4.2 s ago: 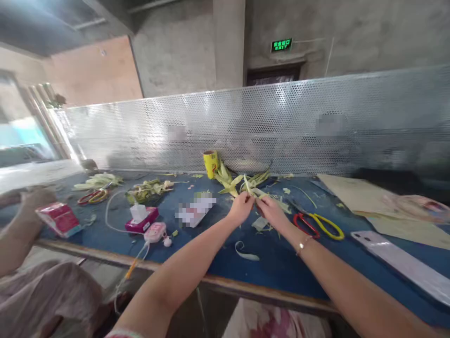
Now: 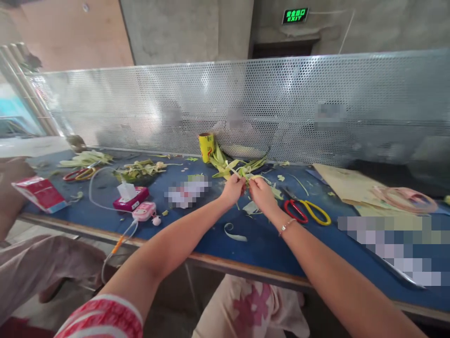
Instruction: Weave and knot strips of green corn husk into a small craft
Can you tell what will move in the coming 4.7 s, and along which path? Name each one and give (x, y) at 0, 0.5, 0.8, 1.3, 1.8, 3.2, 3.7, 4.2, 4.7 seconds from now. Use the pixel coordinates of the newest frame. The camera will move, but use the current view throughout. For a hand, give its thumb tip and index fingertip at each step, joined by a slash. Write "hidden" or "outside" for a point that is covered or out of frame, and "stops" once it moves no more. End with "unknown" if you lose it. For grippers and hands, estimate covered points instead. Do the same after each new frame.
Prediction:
woven green corn husk craft: (245, 179) (247, 177) (246, 175) (248, 179) (255, 180) (244, 179) (246, 177) stops
left hand: (247, 178)/(243, 182) (252, 177)/(246, 182) (247, 172)/(240, 178) (250, 175)/(247, 181) (256, 185)/(252, 186) (243, 176)/(239, 179) (244, 175)/(243, 176) (249, 179)/(244, 181) (253, 186)/(248, 186)
right hand: (248, 180)/(251, 188) (248, 175)/(255, 184) (246, 173)/(253, 181) (252, 176)/(261, 185) (257, 175)/(257, 179) (244, 204)/(237, 197) (251, 183)/(253, 185) (250, 185)/(253, 185) (248, 196)/(243, 197)

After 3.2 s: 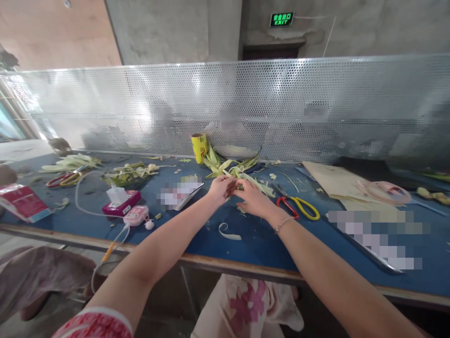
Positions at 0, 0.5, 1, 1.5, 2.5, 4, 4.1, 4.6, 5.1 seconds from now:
left hand: (237, 176)/(233, 179) (237, 175)/(237, 176) (243, 178)/(238, 181) (247, 185)/(242, 185) (249, 186)/(248, 182) (242, 177)/(234, 176) (243, 185)/(237, 184) (244, 190)/(241, 189) (246, 187)/(241, 187)
right hand: (239, 203)/(232, 197) (245, 182)/(247, 184) (244, 184)/(247, 184) (243, 195)/(237, 197) (248, 179)/(248, 183) (243, 181)/(244, 183) (242, 184)/(242, 187) (242, 180)/(242, 182) (245, 179)/(247, 180)

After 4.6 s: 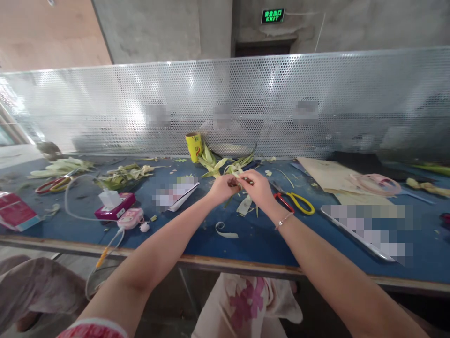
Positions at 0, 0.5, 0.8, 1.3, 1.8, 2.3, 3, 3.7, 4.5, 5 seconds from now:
left hand: (240, 188)/(237, 188) (242, 186)/(237, 186) (244, 184)/(237, 185) (243, 176)/(239, 182) (236, 175)/(233, 181) (236, 176)/(234, 182) (239, 176)/(235, 181) (234, 167)/(238, 179) (242, 178)/(240, 184) (241, 181)/(240, 185)
right hand: (238, 179)/(238, 181) (241, 177)/(242, 178) (240, 177)/(242, 176) (237, 179)/(243, 179) (237, 177)/(241, 178) (244, 171)/(242, 176) (238, 179)/(240, 180) (237, 180)/(243, 180) (244, 173)/(245, 177) (243, 175)/(245, 178)

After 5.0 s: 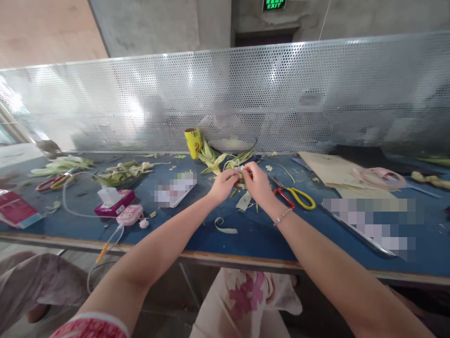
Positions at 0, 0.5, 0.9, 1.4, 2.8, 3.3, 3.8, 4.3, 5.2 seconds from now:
woven green corn husk craft: (239, 173) (238, 175) (238, 173) (237, 173) (241, 179) (242, 180) (242, 179) (243, 174) (248, 173)
left hand: (241, 176)/(239, 181) (235, 172)/(232, 173) (236, 168)/(237, 175) (241, 172)/(235, 170) (244, 177)/(241, 179) (242, 175)/(242, 183) (248, 191)/(242, 185) (244, 178)/(242, 180) (251, 182)/(243, 186)
right hand: (243, 170)/(244, 173) (244, 168)/(246, 171) (240, 170)/(243, 175) (237, 173)/(241, 177) (237, 170)/(241, 176) (238, 170)/(242, 175) (238, 171)/(243, 175) (241, 168)/(245, 171) (256, 159)/(256, 165)

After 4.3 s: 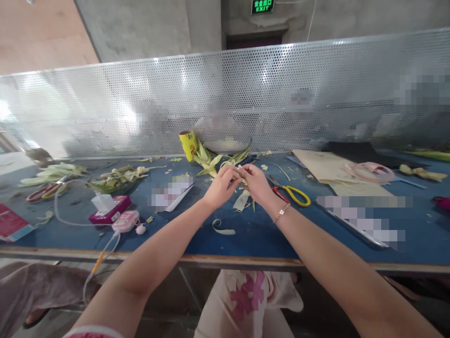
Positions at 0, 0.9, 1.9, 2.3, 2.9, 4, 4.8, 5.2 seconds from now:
woven green corn husk craft: (238, 175) (243, 174) (240, 175) (239, 176) (235, 177) (223, 170) stops
left hand: (240, 179)/(238, 181) (247, 183)/(239, 187) (247, 181)/(239, 174) (244, 188)/(238, 175) (232, 171)/(231, 176) (206, 158)/(207, 165) stops
right hand: (237, 169)/(240, 172) (250, 160)/(251, 165) (244, 165)/(246, 170) (246, 164)/(247, 169) (238, 170)/(239, 174) (220, 231)/(214, 228) (215, 226)/(216, 230) (219, 218)/(221, 225)

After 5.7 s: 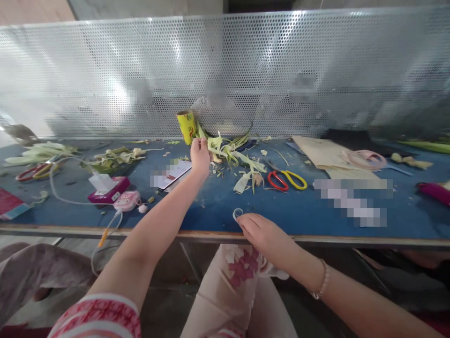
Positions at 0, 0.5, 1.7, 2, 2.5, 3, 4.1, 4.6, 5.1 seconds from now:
curled pale corn husk strip: (237, 217) (240, 225) hidden hidden (250, 185) (250, 185) (250, 185) (250, 185) hidden
left hand: (204, 133)/(205, 143) (202, 131)/(204, 141) (201, 131)/(202, 143) (204, 132)/(205, 144) (202, 131)/(203, 143) (203, 130)/(203, 143) (206, 135)/(206, 146) (213, 144)/(212, 151) (211, 142)/(210, 149)
right hand: (248, 228)/(234, 226) (236, 255)/(227, 230) (245, 203)/(241, 191) (249, 199)/(244, 184) (259, 191)/(247, 181) (249, 196)/(241, 184) (252, 167)/(243, 165) (241, 173)/(238, 174) (243, 186)/(241, 187)

